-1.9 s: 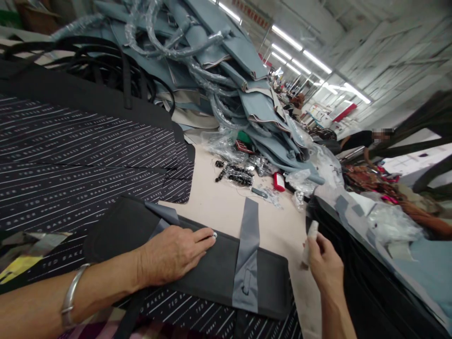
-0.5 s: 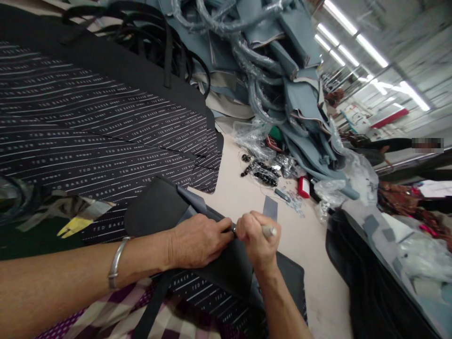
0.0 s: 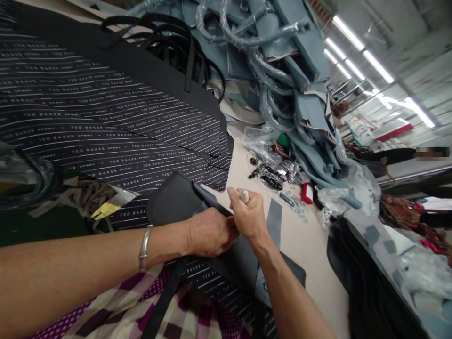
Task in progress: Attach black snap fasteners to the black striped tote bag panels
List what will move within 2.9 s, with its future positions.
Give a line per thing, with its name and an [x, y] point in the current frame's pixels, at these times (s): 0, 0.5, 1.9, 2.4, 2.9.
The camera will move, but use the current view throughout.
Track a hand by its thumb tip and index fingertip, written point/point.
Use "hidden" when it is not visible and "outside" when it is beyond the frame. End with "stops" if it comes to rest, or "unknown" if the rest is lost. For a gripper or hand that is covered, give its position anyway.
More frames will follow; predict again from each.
black striped tote bag panel: [222, 266] [222, 263] outside outside outside
white-handled hand tool: [244, 198] [287, 225] hidden [326, 260] [326, 260]
right hand: [229, 189]/[236, 209] [277, 202]/[275, 228] outside outside outside/[427, 333]

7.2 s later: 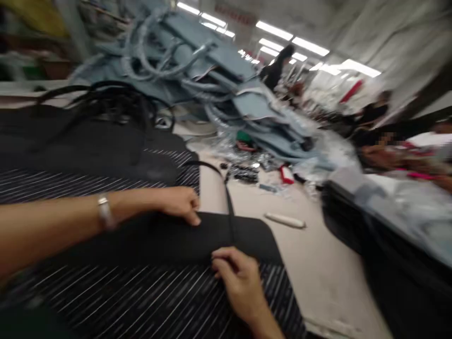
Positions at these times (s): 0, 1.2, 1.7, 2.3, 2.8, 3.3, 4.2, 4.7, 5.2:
black striped tote bag panel: [166, 273] [136, 329] [140, 320] [132, 332] [132, 329] [137, 325] [149, 298] [189, 263] [183, 262]
left hand: [185, 233]/[175, 229] [162, 268]/[165, 271] [161, 270]/[166, 270] [164, 265]/[168, 274] [164, 263]/[169, 268] [169, 255]/[170, 263] [169, 256]/[165, 263] outside [178, 241]/[194, 236]
right hand: [194, 279]/[190, 276] [171, 299]/[163, 303] [169, 288]/[174, 298] [171, 294]/[175, 301] [172, 294]/[175, 302] [172, 297]/[167, 297] [207, 260]/[216, 241] [251, 261]/[236, 256] [258, 286]/[236, 266]

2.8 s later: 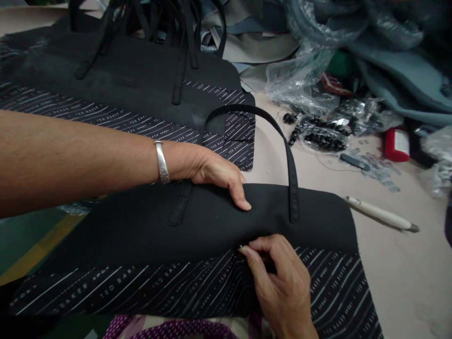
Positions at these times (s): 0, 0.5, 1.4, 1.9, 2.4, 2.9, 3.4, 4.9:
black striped tote bag panel: [215, 264] [220, 265] [233, 252] [264, 221] [262, 221] [258, 211] [262, 214] [265, 223]
white-handled hand tool: [381, 214] [381, 214] [381, 214] [381, 214] [381, 214] [381, 214] [381, 214] [351, 207]
left hand: [245, 218]/[247, 222] [249, 210]/[247, 216] [255, 216]/[248, 219] [257, 315]/[247, 314] [259, 196]/[277, 196] [261, 196]/[278, 191] [264, 197]/[279, 189] [266, 202]/[277, 190]
right hand: [249, 247]/[251, 256] [249, 250]/[245, 249] [305, 239]/[327, 221] [364, 261]/[336, 242] [366, 294]/[332, 254] [358, 169]/[349, 160] [336, 160]/[330, 155] [376, 220]/[371, 206]

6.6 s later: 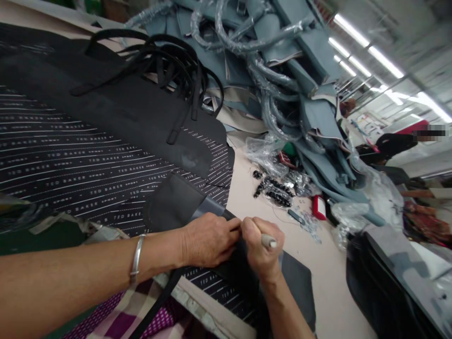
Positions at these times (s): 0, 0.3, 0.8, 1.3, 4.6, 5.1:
black striped tote bag panel: [222, 268] [230, 258] [235, 261] [232, 258] hidden hidden
black striped tote bag panel: [99, 132] [99, 132] [99, 132] [99, 132] [124, 153] [138, 168]
white-handled hand tool: [266, 239] [260, 203] [243, 209] [282, 240] hidden [318, 261]
left hand: [234, 249]/[237, 239] [233, 250]/[236, 238] [233, 249]/[233, 239] [232, 246]/[232, 234] [111, 120]/[135, 96] [125, 112]/[131, 102]
right hand: [253, 218]/[258, 244] [245, 188]/[254, 211] [231, 196]/[244, 217] [281, 213]/[284, 237] unknown

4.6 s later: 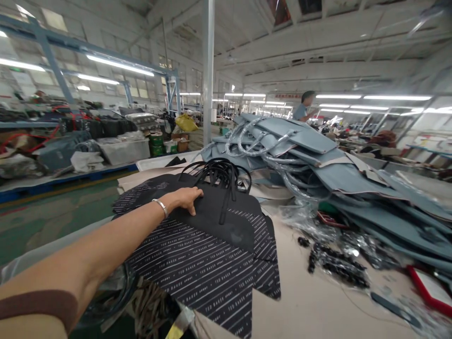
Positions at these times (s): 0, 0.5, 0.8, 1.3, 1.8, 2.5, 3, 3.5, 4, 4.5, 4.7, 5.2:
black striped tote bag panel: [191, 235] [206, 252] outside outside outside outside outside outside outside outside outside outside
left hand: [192, 215]/[202, 197] [206, 214]/[207, 207] [278, 279]/[270, 261] outside outside outside outside outside outside outside outside outside

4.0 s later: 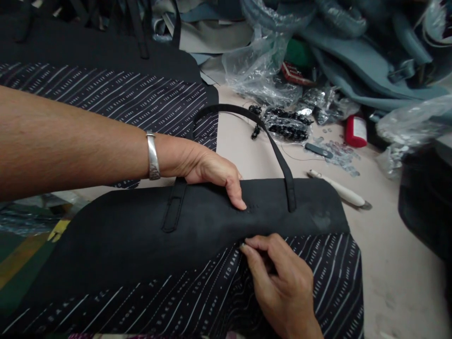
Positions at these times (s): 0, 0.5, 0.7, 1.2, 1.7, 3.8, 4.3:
left hand: [240, 218]/[246, 225] [245, 214]/[243, 227] [236, 217]/[241, 230] [231, 216]/[239, 226] [230, 218]/[237, 219] unknown
right hand: [251, 246]/[247, 249] [250, 245]/[245, 248] [252, 247]/[245, 251] [252, 243]/[251, 252] [245, 241]/[248, 248] [358, 167]/[359, 165] [348, 164]/[349, 161]

